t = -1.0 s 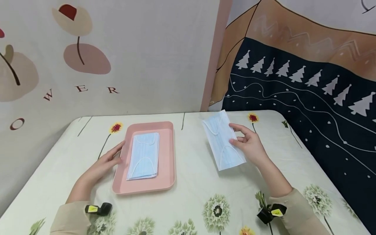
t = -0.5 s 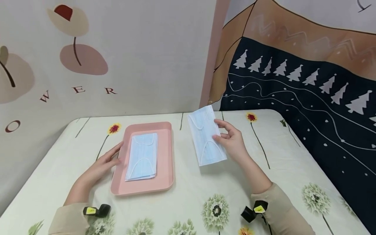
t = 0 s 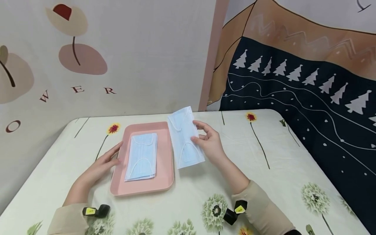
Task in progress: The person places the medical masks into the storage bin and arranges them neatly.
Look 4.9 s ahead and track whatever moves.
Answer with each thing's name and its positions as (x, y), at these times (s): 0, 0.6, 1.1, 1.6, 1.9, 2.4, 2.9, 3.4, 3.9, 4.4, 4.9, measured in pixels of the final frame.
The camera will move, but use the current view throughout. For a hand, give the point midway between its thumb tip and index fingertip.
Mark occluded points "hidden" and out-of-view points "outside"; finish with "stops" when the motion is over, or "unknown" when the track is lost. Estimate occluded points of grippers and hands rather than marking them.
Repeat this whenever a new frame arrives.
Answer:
light blue medical mask: (186, 138) (164, 142) (151, 146) (144, 149) (143, 151) (141, 154) stops
right hand: (186, 130) (165, 134) (150, 138) (144, 140) (142, 142) (143, 145) (144, 149) (144, 151) (144, 148) (145, 144) (161, 140)

